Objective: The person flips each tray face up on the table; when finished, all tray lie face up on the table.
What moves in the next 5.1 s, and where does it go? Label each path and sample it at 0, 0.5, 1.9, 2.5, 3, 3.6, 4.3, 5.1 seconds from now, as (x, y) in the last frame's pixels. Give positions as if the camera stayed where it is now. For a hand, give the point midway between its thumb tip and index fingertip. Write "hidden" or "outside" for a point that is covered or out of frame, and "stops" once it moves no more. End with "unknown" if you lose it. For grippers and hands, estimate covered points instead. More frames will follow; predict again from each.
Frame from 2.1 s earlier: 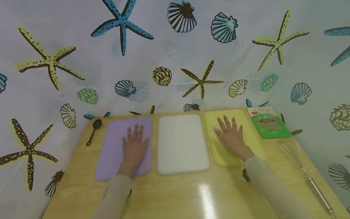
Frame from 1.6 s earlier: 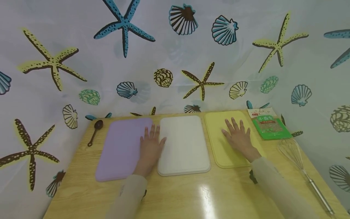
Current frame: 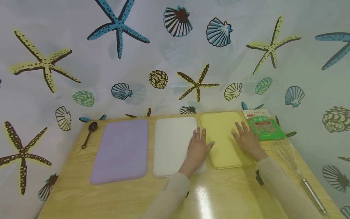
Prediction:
yellow tray: (230, 138) (230, 138) (230, 138) (229, 138) (230, 137) (232, 135) (233, 134) (234, 131)
left hand: (196, 133) (204, 137) (204, 144) (203, 144) (202, 143) (202, 142) (205, 146) (211, 152)

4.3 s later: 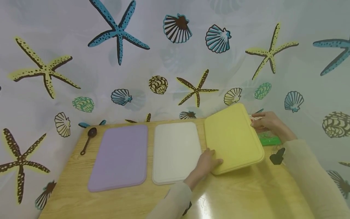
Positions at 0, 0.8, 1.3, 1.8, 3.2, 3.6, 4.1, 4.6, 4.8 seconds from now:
yellow tray: (233, 139) (235, 136) (233, 135) (229, 133) (217, 133) (215, 134) (218, 141) stops
left hand: (205, 151) (212, 157) (212, 157) (213, 156) (208, 139) (205, 140) (202, 143) (196, 147) (196, 146)
right hand: (234, 119) (233, 114) (227, 111) (221, 110) (199, 114) (196, 116) (199, 117) (219, 137) (219, 140)

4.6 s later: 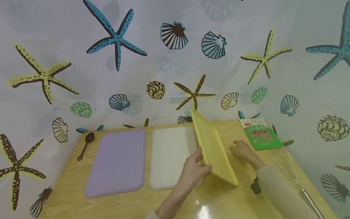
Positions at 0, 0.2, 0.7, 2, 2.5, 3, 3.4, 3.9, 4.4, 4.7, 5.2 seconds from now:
yellow tray: (213, 147) (214, 147) (214, 147) (220, 151) (224, 150) (227, 149) stops
left hand: (194, 151) (193, 150) (190, 149) (187, 152) (189, 153) (191, 159) (194, 158) (197, 155) (198, 154) (199, 155) (193, 155)
right hand: (217, 141) (217, 144) (216, 148) (226, 149) (230, 146) (234, 144) (234, 143) (235, 144) (236, 145) (236, 145) (233, 141)

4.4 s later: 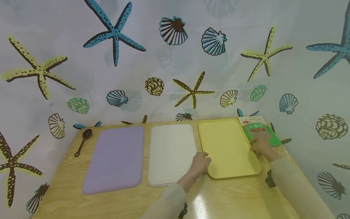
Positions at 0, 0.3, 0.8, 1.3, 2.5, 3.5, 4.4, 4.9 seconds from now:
left hand: (197, 152) (197, 152) (191, 153) (157, 148) (149, 150) (148, 150) (154, 160) (154, 167)
right hand: (234, 142) (235, 143) (231, 139) (203, 136) (179, 144) (184, 137) (185, 133) (184, 133)

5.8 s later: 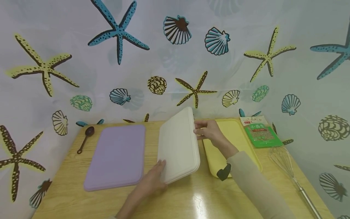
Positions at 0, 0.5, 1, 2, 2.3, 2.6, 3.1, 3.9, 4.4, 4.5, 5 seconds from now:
white tray: (178, 145) (180, 143) (179, 141) (171, 143) (171, 143) (171, 144) (168, 145) (167, 145) (169, 147) (170, 148) (171, 155)
left hand: (158, 167) (161, 168) (165, 167) (162, 151) (162, 150) (161, 148) (153, 151) (144, 147) (140, 146) stops
right hand: (183, 125) (180, 120) (173, 117) (160, 116) (160, 117) (159, 117) (170, 137) (175, 143) (177, 147) (178, 148) (181, 149)

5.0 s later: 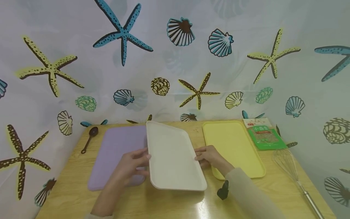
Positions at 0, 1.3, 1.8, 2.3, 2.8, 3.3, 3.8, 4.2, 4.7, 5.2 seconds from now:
left hand: (143, 147) (145, 154) (145, 153) (146, 152) (146, 152) (146, 152) (123, 147) (98, 154) (99, 155) (101, 156)
right hand: (184, 150) (189, 145) (189, 144) (189, 144) (190, 144) (193, 146) (180, 138) (157, 141) (141, 144) (137, 146)

